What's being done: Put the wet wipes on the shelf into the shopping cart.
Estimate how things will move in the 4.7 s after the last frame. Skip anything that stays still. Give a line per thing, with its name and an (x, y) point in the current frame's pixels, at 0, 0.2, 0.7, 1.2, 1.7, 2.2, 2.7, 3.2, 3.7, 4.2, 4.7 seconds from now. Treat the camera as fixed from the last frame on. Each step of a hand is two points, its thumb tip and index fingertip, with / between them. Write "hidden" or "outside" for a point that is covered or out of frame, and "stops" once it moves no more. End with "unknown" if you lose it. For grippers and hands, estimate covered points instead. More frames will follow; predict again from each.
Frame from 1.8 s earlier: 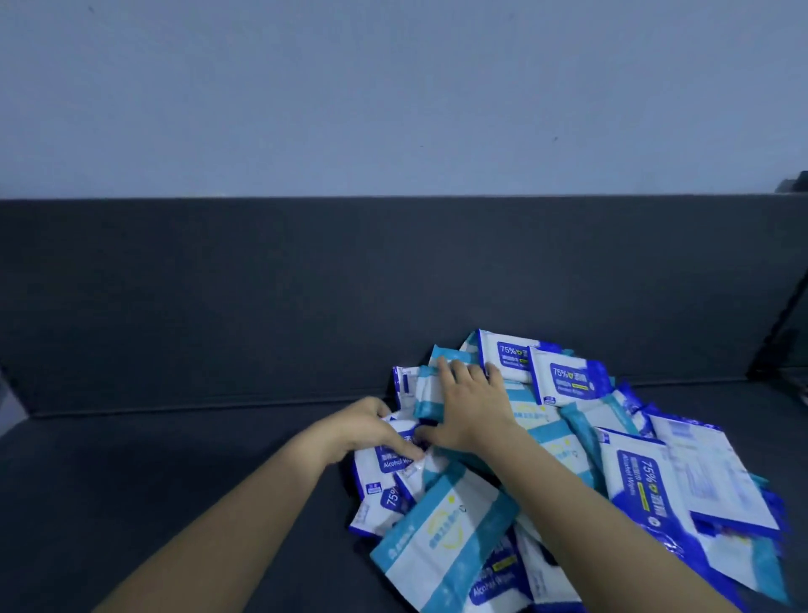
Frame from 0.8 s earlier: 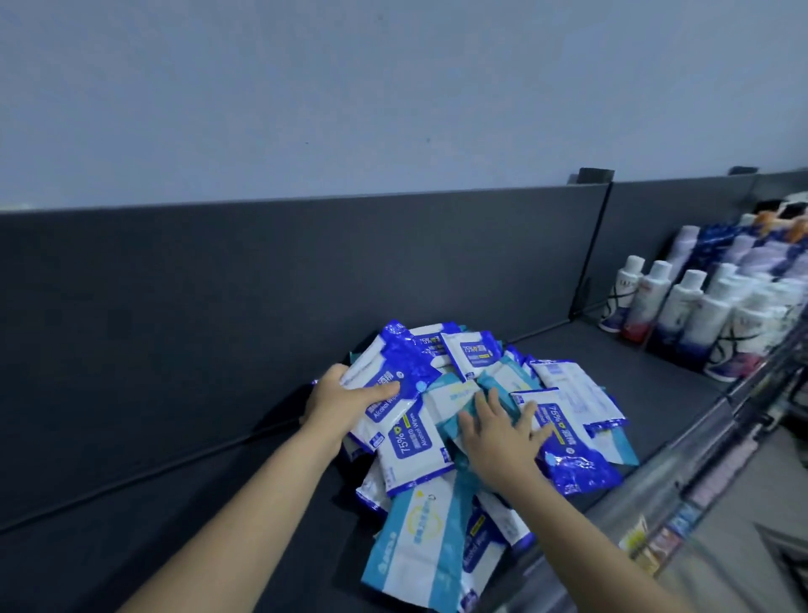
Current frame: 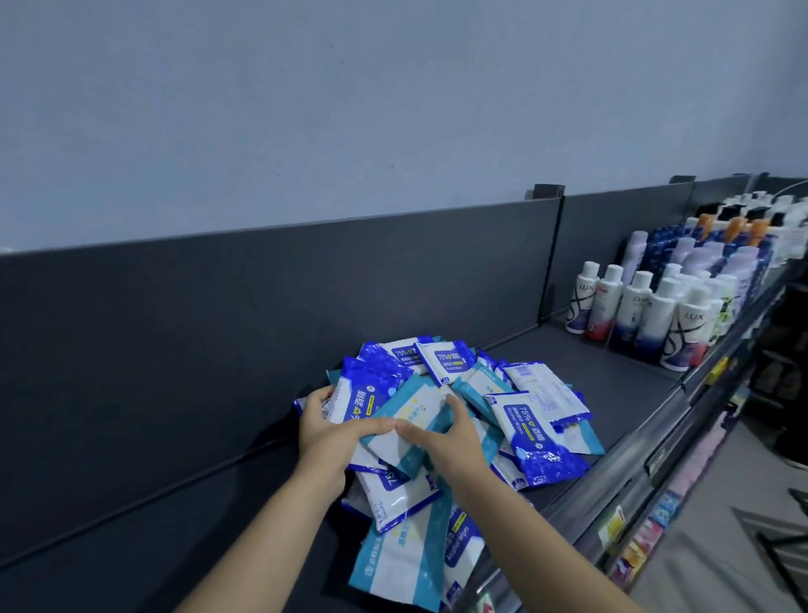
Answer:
bunch of blue and teal wet wipe packs: (389, 423) (378, 423) (426, 395) outside outside outside outside hidden hidden hidden hidden
bunch of blue and white wet wipe packs: (543, 420) (543, 420) (543, 420) (543, 420) (543, 420) (543, 420) (543, 420) (543, 420) (543, 420) (527, 396) (534, 365)
left hand: (399, 431)/(350, 392) (378, 431)/(340, 388) (429, 404)/(393, 353) outside outside outside outside (623, 368)/(575, 284) (531, 427)/(473, 352) (538, 407)/(493, 372) (537, 377)/(509, 329)
right hand: (395, 419)/(440, 394) (398, 420)/(437, 386) (450, 389)/(437, 375) outside outside outside outside (641, 366)/(643, 309) (519, 420)/(537, 357) (527, 388)/(528, 382) (543, 363)/(528, 340)

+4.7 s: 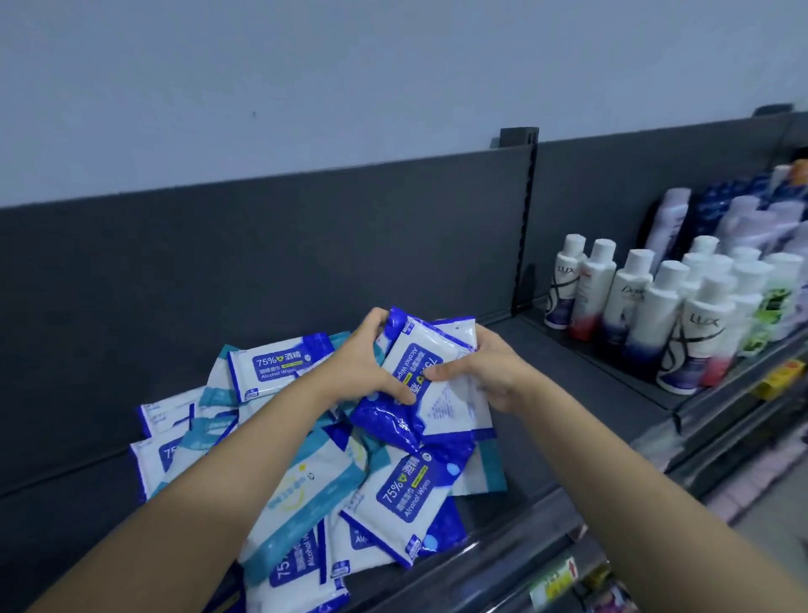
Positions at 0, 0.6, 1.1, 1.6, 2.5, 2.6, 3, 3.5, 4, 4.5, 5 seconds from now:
bunch of blue and white wet wipe packs: (423, 386) (599, 348) outside outside hidden hidden hidden hidden hidden hidden hidden
bunch of blue and teal wet wipe packs: hidden hidden hidden hidden (281, 505) (281, 505) (281, 505) (293, 476) (251, 484) (228, 489) (200, 516)
left hand: (414, 405)/(399, 333) (575, 354)/(599, 224) outside outside (687, 568)/(645, 479) (532, 526)/(501, 444) (235, 572)/(171, 473) (233, 456)/(182, 468) (240, 485)/(186, 429) (242, 512)/(191, 427) (141, 565)/(127, 507)
right hand: (426, 386)/(430, 348) (604, 334)/(632, 258) outside outside outside (614, 544)/(647, 449) (315, 524)/(372, 460) (310, 474)/(395, 442) (249, 479)/(301, 460) (228, 503)/(268, 448) (162, 528)/(311, 461)

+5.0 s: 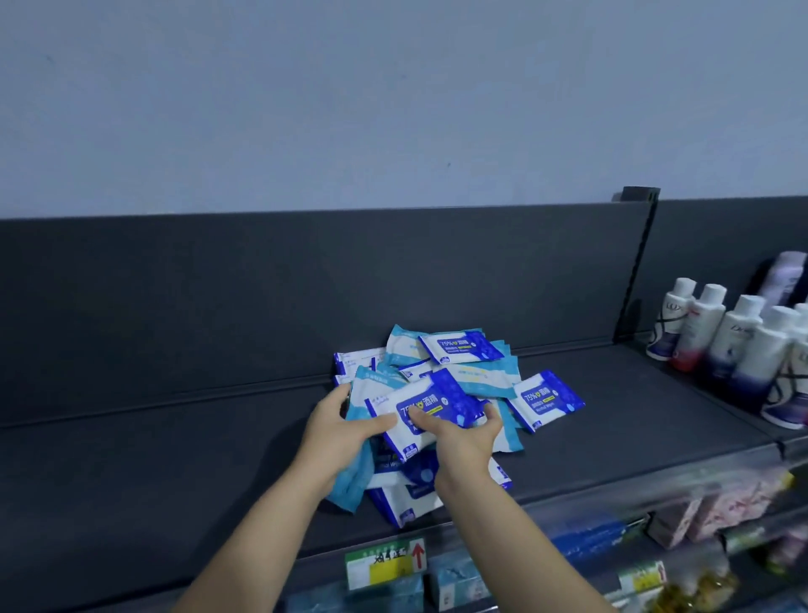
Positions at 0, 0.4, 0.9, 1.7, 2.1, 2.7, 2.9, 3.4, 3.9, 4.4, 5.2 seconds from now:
bunch of blue and teal wet wipe packs: (410, 417) (396, 433) (433, 418) outside outside hidden hidden hidden hidden hidden hidden
bunch of teal and blue wet wipe packs: (470, 363) (470, 363) (470, 363) (470, 363) (470, 363) (470, 363) (470, 363) (474, 367) (475, 367) (508, 372) (549, 380)
left hand: (395, 427)/(380, 395) (333, 378)/(366, 412) (432, 407)/(360, 335) outside outside outside (654, 434)/(614, 363) (489, 380)/(462, 332) (495, 365)/(485, 339) (492, 352)/(468, 324) (437, 344)/(438, 338)
right hand: (406, 409)/(479, 401) (384, 428)/(404, 420) (434, 428)/(483, 370) outside outside outside (728, 469)/(736, 404) (532, 394)/(550, 383) (479, 346)/(494, 347) (507, 368)/(505, 364) (541, 373)/(542, 376)

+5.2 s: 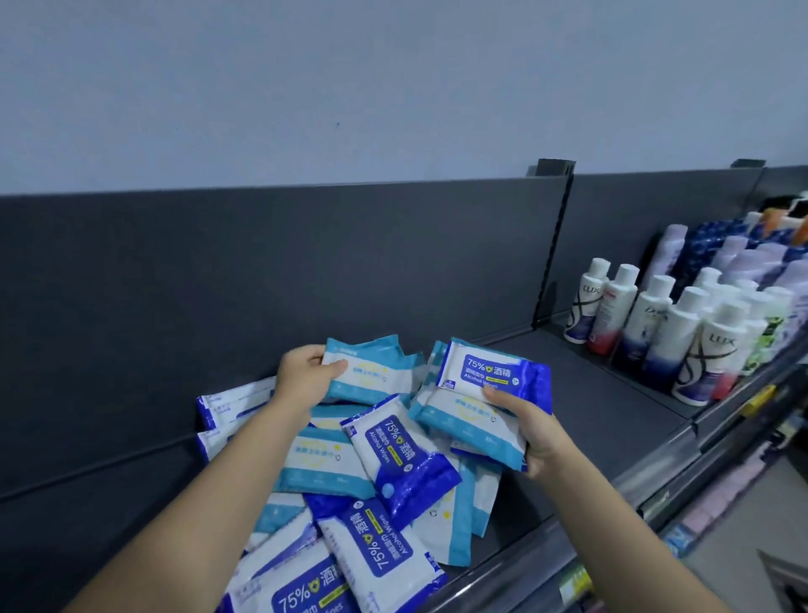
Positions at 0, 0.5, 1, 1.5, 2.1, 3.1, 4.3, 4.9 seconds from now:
bunch of teal and blue wet wipe packs: (482, 398) (497, 389) (505, 422) (715, 452) outside hidden hidden hidden
bunch of blue and teal wet wipe packs: (379, 461) (379, 461) (379, 461) hidden hidden hidden (386, 440) (332, 474)
left hand: (343, 367)/(344, 360) (460, 353)/(453, 356) (513, 384)/(465, 358) (766, 417)/(728, 364) outside outside (325, 488)/(266, 443) (342, 536)/(316, 468)
right hand: (475, 397)/(473, 393) (513, 385)/(492, 382) (493, 421)/(491, 397) (734, 469)/(772, 428) outside outside (418, 439)/(424, 410) (319, 498)/(336, 444)

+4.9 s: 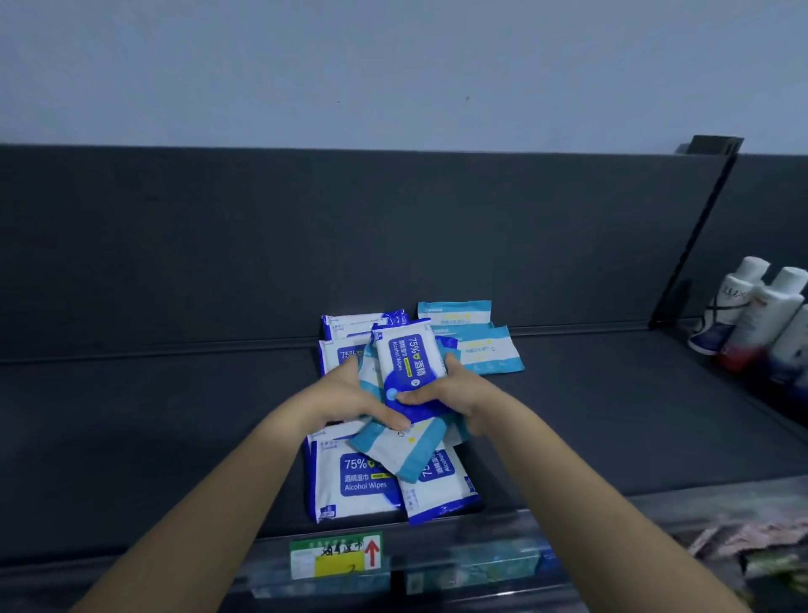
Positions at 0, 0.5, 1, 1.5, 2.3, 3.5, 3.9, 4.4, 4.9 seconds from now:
bunch of blue and teal wet wipe packs: (407, 386) (437, 363) (423, 371) (492, 326) hidden hidden hidden hidden hidden
bunch of blue and teal alcohol wipe packs: (353, 478) (353, 478) (353, 478) (353, 478) (353, 478) (353, 478) (353, 478) (384, 427) (423, 358)
left hand: (405, 433)/(397, 383) (421, 396)/(396, 293) (434, 417)/(395, 311) (495, 369)/(479, 261) unknown
right hand: (393, 401)/(415, 370) (426, 374)/(445, 341) (418, 358)/(459, 322) (484, 299)/(558, 253) unknown

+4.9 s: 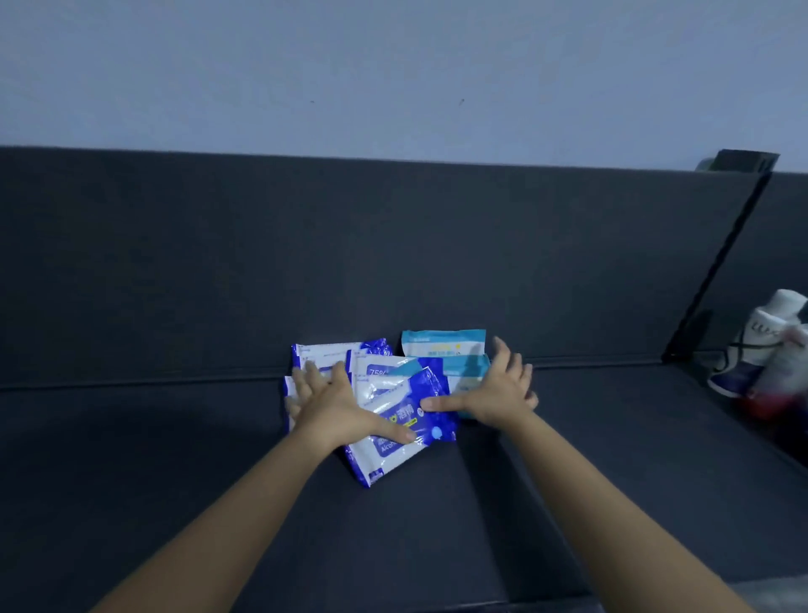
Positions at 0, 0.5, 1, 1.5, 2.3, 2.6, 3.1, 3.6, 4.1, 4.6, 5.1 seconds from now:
bunch of blue and teal alcohol wipe packs: (401, 407) (418, 401) (456, 417) outside hidden hidden hidden hidden hidden hidden hidden
stack of blue and white alcohol wipe packs: (322, 364) (322, 364) (322, 364) (322, 364) (322, 364) (322, 364) (322, 364) (322, 364) (337, 390) (425, 455) hidden
left hand: (418, 435)/(333, 352) (425, 433)/(365, 351) (463, 454)/(427, 354) outside unknown
right hand: (420, 406)/(491, 343) (446, 408)/(458, 365) (460, 448)/(463, 388) outside unknown

